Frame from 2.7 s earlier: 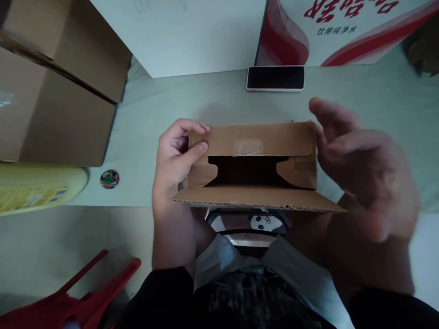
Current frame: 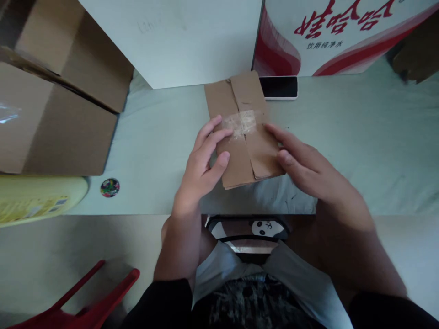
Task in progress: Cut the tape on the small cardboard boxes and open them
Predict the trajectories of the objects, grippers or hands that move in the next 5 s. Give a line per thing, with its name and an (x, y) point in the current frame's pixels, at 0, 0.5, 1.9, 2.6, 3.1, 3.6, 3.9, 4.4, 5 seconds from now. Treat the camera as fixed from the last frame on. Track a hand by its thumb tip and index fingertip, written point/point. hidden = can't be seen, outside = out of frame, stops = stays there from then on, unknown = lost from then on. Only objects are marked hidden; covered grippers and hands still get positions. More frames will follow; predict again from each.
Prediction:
small taped cardboard box: (245, 131) (245, 130) (245, 130) (244, 131) (244, 131) (245, 131) (245, 131) (257, 145) (257, 145)
white utility knife: hidden (282, 144) (352, 127) (342, 134) (347, 145) (353, 158) (347, 170) (342, 171) (317, 170)
left hand: (229, 156)/(233, 133) (229, 157)/(233, 133) (228, 156)/(232, 135) (227, 156)/(231, 134) (227, 157)/(232, 133) (227, 157)/(231, 134) (227, 156)/(231, 133) (255, 170)/(253, 151) (255, 170)/(254, 152)
right hand: (273, 151)/(261, 126) (277, 150)/(277, 130) (355, 106)/(322, 124) (314, 120)/(311, 132) unknown

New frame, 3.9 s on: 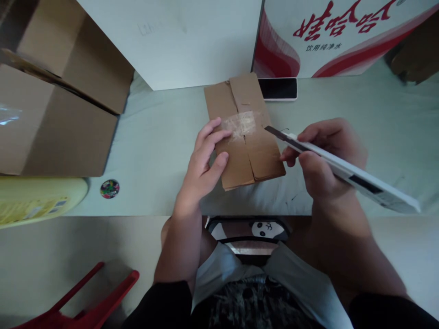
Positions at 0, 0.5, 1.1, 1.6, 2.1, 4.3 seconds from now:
small taped cardboard box: (245, 133) (257, 146) stops
white utility knife: (346, 171) (342, 172) (317, 171) (309, 175) (316, 180) hidden
left hand: (227, 157)/(231, 135) (255, 171)/(253, 152) (255, 171)/(254, 153) (256, 172)/(252, 154) (254, 170)/(251, 155) (251, 167)/(247, 153)
right hand: (295, 151)/(292, 144) (286, 148)/(288, 145) (271, 150)/(275, 144) (274, 156)/(273, 155) (276, 160)/(279, 162) unknown

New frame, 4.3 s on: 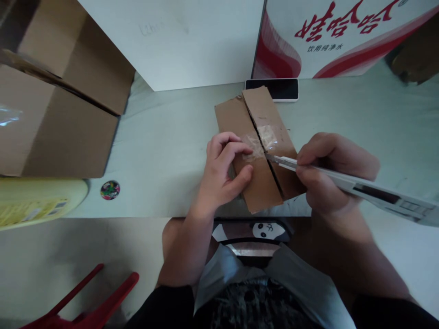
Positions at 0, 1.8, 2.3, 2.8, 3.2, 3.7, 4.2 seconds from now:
small taped cardboard box: (259, 149) (261, 139) (230, 116) (212, 106) (229, 110) (252, 117) (253, 121)
white utility knife: hidden (365, 181) (296, 152) (283, 146) (298, 126) hidden hidden
left hand: (254, 169)/(250, 154) (277, 198)/(276, 164) (207, 160)/(184, 148) (157, 134)/(161, 138) (172, 136)/(172, 137) (204, 140)/(192, 142) (208, 159)/(203, 147)

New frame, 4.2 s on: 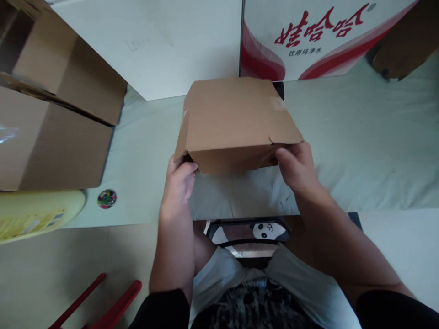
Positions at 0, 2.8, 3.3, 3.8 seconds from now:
small taped cardboard box: (238, 126) hidden (242, 180) (233, 129)

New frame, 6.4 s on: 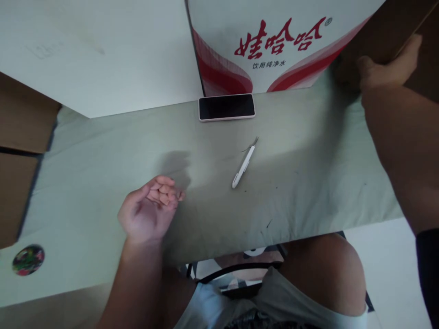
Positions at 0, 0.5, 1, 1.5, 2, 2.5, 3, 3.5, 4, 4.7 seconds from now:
small taped cardboard box: (388, 37) (381, 35) (380, 32) hidden hidden hidden hidden hidden hidden hidden
open brown cardboard box: (15, 196) (15, 196) (15, 196) (15, 196) (15, 196) (15, 196) (15, 196) outside outside outside
left hand: (151, 184)/(170, 184) (153, 185)/(172, 186) (144, 186)/(162, 189) (82, 216)/(89, 225) (52, 231)/(64, 240) (62, 231)/(69, 243) (76, 228)/(85, 238) (72, 227)/(76, 240) (101, 217)/(103, 232) (88, 226)/(90, 241)
right hand: (356, 58)/(386, 41) (361, 61)/(373, 37) (338, 112)/(358, 88) (238, 136)/(225, 113) outside outside outside outside outside outside

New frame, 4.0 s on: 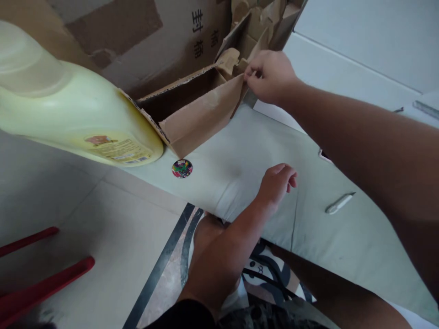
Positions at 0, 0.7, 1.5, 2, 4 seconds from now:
open brown cardboard box: (192, 108) (190, 113) (303, 113) (316, 112) (316, 112)
narrow cardboard box with tabbed flaps: (248, 38) (248, 38) (248, 38) (233, 68) outside
left hand: (295, 171)/(295, 180) (292, 171)/(292, 180) (290, 168)/(292, 176) (285, 166)/(288, 175) (381, 201)/(356, 180)
right hand: (251, 81)/(243, 81) (223, 110)/(211, 109) (323, 97)/(321, 93) (233, 91)/(230, 88) outside

